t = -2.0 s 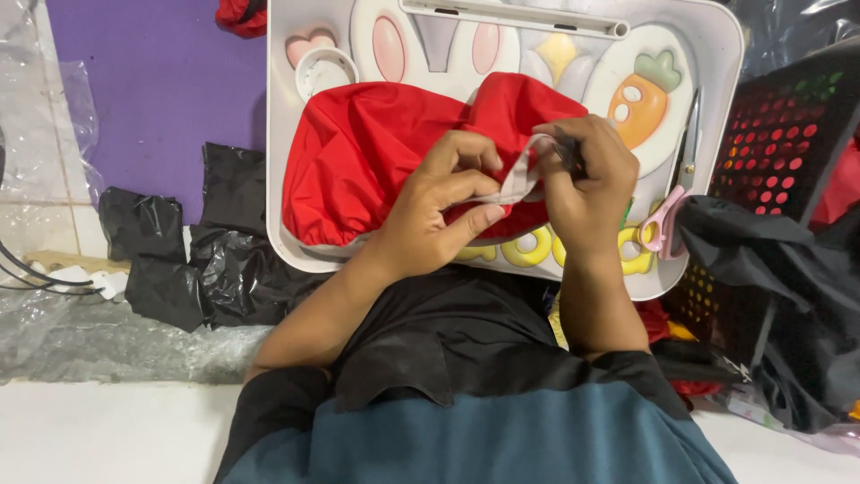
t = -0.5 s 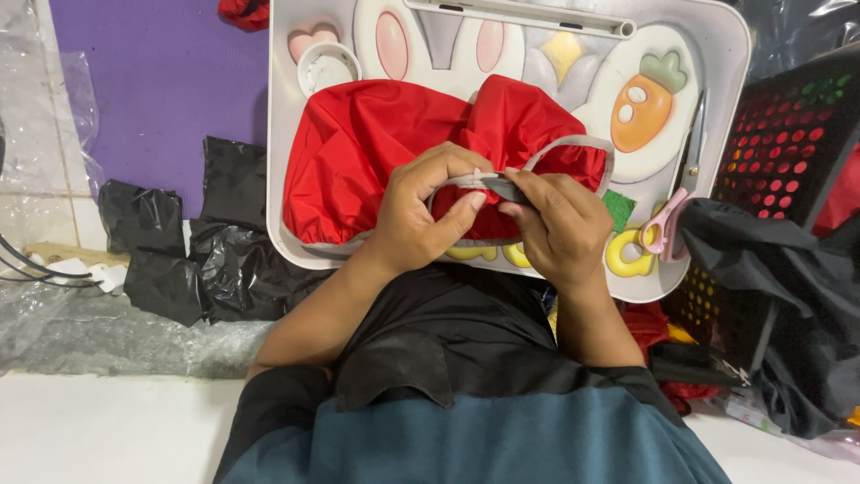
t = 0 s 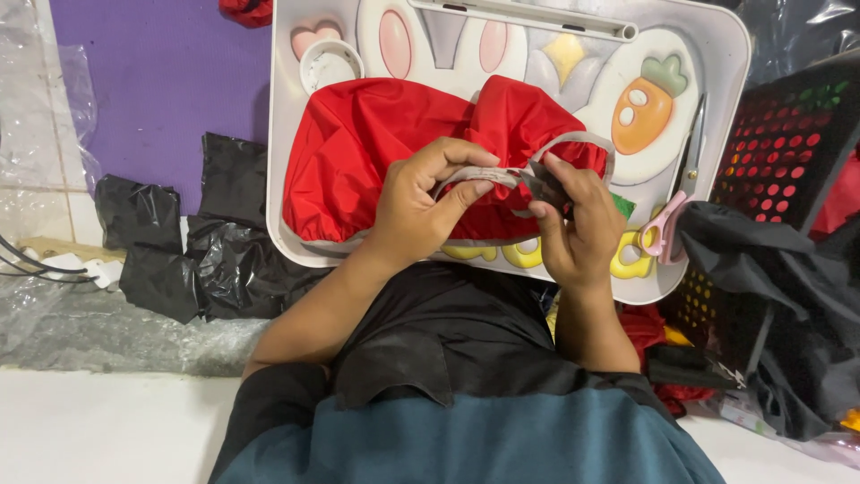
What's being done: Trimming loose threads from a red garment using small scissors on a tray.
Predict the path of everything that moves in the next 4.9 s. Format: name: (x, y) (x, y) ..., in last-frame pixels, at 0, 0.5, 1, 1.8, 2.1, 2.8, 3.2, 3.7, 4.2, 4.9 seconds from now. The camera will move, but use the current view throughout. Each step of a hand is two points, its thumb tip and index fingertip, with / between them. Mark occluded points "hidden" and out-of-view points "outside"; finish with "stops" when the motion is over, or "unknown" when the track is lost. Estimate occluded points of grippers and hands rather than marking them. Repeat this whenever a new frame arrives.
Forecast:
small black thread snips: (546, 187) (520, 191) (534, 191) (512, 195) (547, 196) (519, 199) (527, 203) (522, 201) (547, 200) (514, 201)
left hand: (497, 186)/(499, 163) (491, 183)/(495, 171) (501, 185)/(500, 177) stops
right hand: (534, 203)/(544, 155) (520, 202)/(523, 170) (531, 207)/(532, 170) (512, 212)/(516, 177) (537, 210)/(539, 170) (516, 213)/(513, 180) (519, 216)/(518, 180) (515, 215)/(518, 182) (536, 213)/(538, 174) (513, 215)/(513, 180)

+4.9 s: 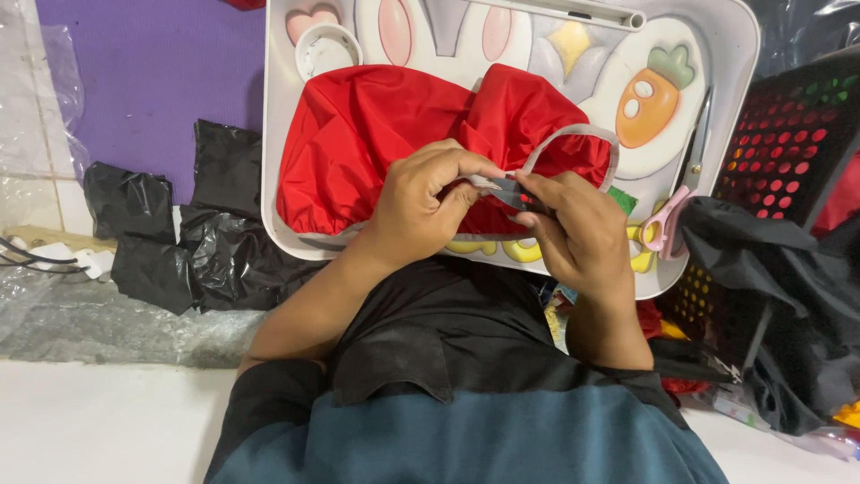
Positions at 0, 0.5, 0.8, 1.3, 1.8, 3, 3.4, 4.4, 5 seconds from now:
small black thread snips: (517, 195) (534, 199) (517, 196) (514, 197) (537, 194) (534, 197) (513, 196) (538, 202) (540, 196)
left hand: (488, 179)/(500, 175) (487, 178)/(497, 166) (485, 181)/(491, 161) (486, 182)/(492, 157) (483, 180)/(490, 154) (486, 182)/(492, 159) (484, 183)/(492, 160) stops
right hand: (516, 210)/(516, 174) (530, 211)/(525, 176) (520, 209)/(518, 174) (518, 209)/(518, 177) (532, 210)/(536, 169) (523, 211)/(524, 169) (513, 208)/(514, 175) (531, 216)/(535, 172) (531, 210)/(536, 170)

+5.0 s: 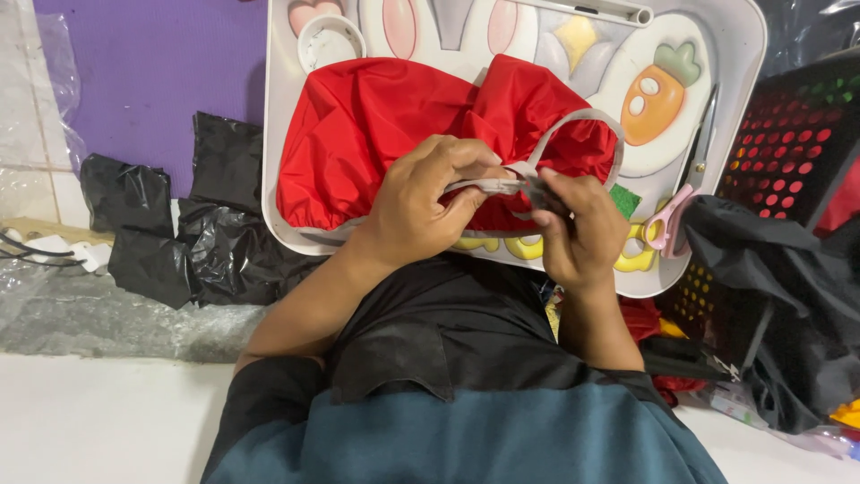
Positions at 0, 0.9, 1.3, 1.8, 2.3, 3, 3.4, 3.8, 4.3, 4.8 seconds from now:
small black thread snips: (543, 195) (548, 198) (536, 208) (526, 213) (529, 205) stops
left hand: (493, 184)/(497, 164) (500, 183)/(501, 178) (498, 187)/(493, 170) (494, 182)/(492, 151) (495, 181)/(479, 171) (490, 184)/(480, 175) stops
right hand: (534, 209)/(540, 168) (541, 212)/(544, 171) (526, 221)/(525, 180) (516, 225)/(517, 190) (519, 217)/(515, 176) (514, 214)/(512, 180) (520, 221)/(518, 185) (522, 222)/(521, 187) (519, 218)/(517, 185) (522, 214)/(518, 183)

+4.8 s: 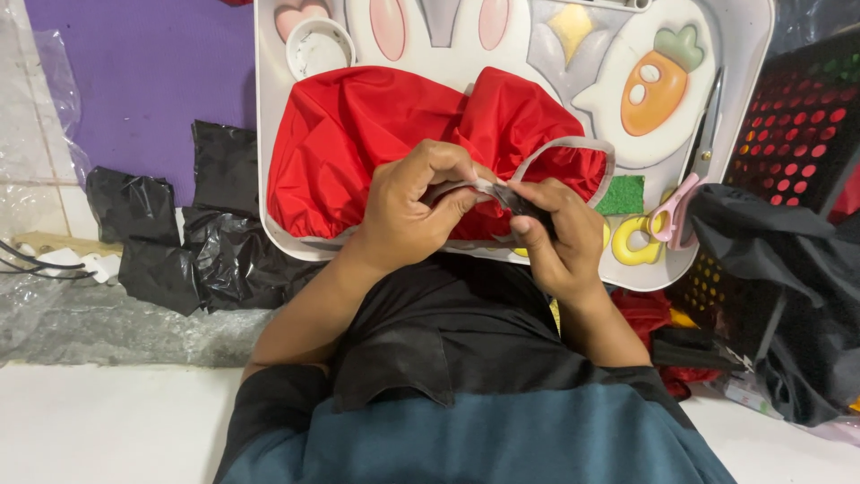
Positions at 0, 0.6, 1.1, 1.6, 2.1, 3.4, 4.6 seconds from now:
red garment with grey elastic trim: (422, 136) (426, 131) (433, 138) (440, 143) (446, 140) (449, 134) (448, 132)
small black thread snips: (524, 206) (551, 194) (555, 202) (558, 219) (566, 263) (563, 219) (543, 209)
left hand: (486, 187)/(477, 178) (485, 165)/(498, 158) (500, 193)/(503, 172) (503, 187)/(535, 191) (496, 190)/(492, 206) (501, 174)/(501, 190) (508, 176)/(520, 174)
right hand: (517, 215)/(513, 184) (553, 203)/(544, 174) (519, 186)/(529, 168) (515, 208)/(521, 172) (548, 191)/(562, 200) (546, 174)/(556, 176) (524, 218)/(546, 178)

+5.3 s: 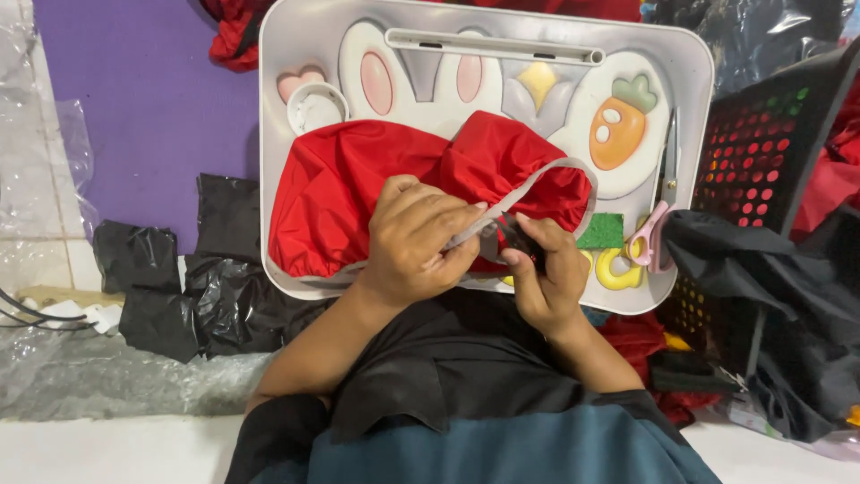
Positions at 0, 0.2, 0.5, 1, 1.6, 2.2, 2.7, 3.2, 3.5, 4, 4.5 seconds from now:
red garment with grey elastic trim: (423, 175) (424, 177) (423, 175) (425, 175) (425, 175) (421, 175) (423, 176) (430, 180) (428, 179) (427, 183) (443, 198)
small black thread snips: (519, 238) (511, 239) (515, 240) (514, 239) (527, 239) (516, 233) (531, 240) (589, 251) (577, 217) (549, 230) (620, 201)
left hand: (474, 212)/(489, 210) (478, 212)/(487, 210) (480, 216)/(488, 212) (482, 216)/(488, 216) (471, 206)/(485, 202) (469, 210)/(482, 198) (482, 217)/(496, 212) (451, 207)/(450, 226) (472, 226)/(467, 221) (473, 231)/(488, 229) (452, 215)/(444, 231)
right hand: (508, 247)/(520, 214) (498, 248)/(511, 215) (503, 246)/(515, 217) (503, 241)/(513, 215) (515, 245)/(526, 213) (504, 240)/(516, 208) (510, 223)/(508, 213) (569, 198)/(564, 207) (541, 212)/(544, 203) (510, 214)/(505, 205) (569, 197)/(569, 204)

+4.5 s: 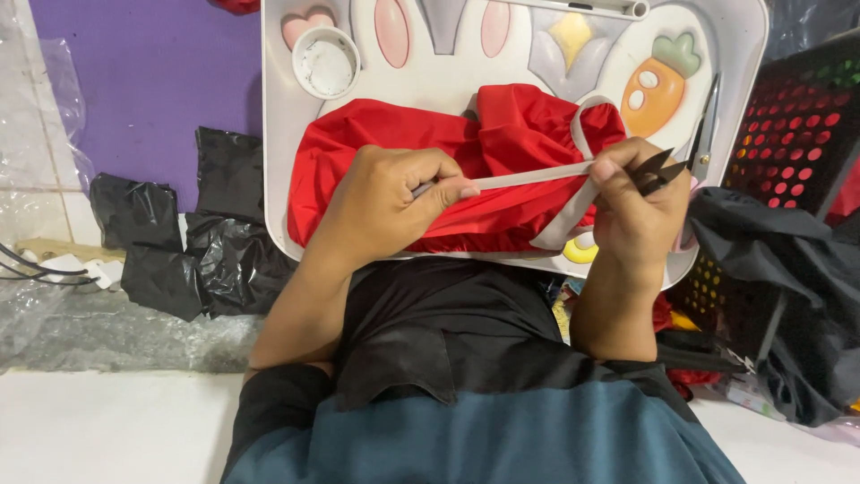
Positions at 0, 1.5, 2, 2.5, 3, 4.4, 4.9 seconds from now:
red garment with grey elastic trim: (460, 161) (466, 148) (469, 149) (483, 169) (464, 162) (504, 132) (497, 137)
small black thread snips: (653, 173) (604, 198) (598, 199) (667, 146) (504, 224) (641, 201) (658, 145)
left hand: (471, 180)/(461, 197) (421, 167)/(417, 185) (426, 142)/(419, 170) (403, 133)/(412, 169) (391, 83)/(384, 82) (401, 118)/(423, 102) (418, 133)/(423, 152)
right hand: (596, 166)/(595, 174) (637, 135)/(622, 157) (612, 133)/(606, 153) (642, 125)/(632, 125) (487, 220)/(476, 171) (620, 151)/(620, 155) (625, 129)/(618, 142)

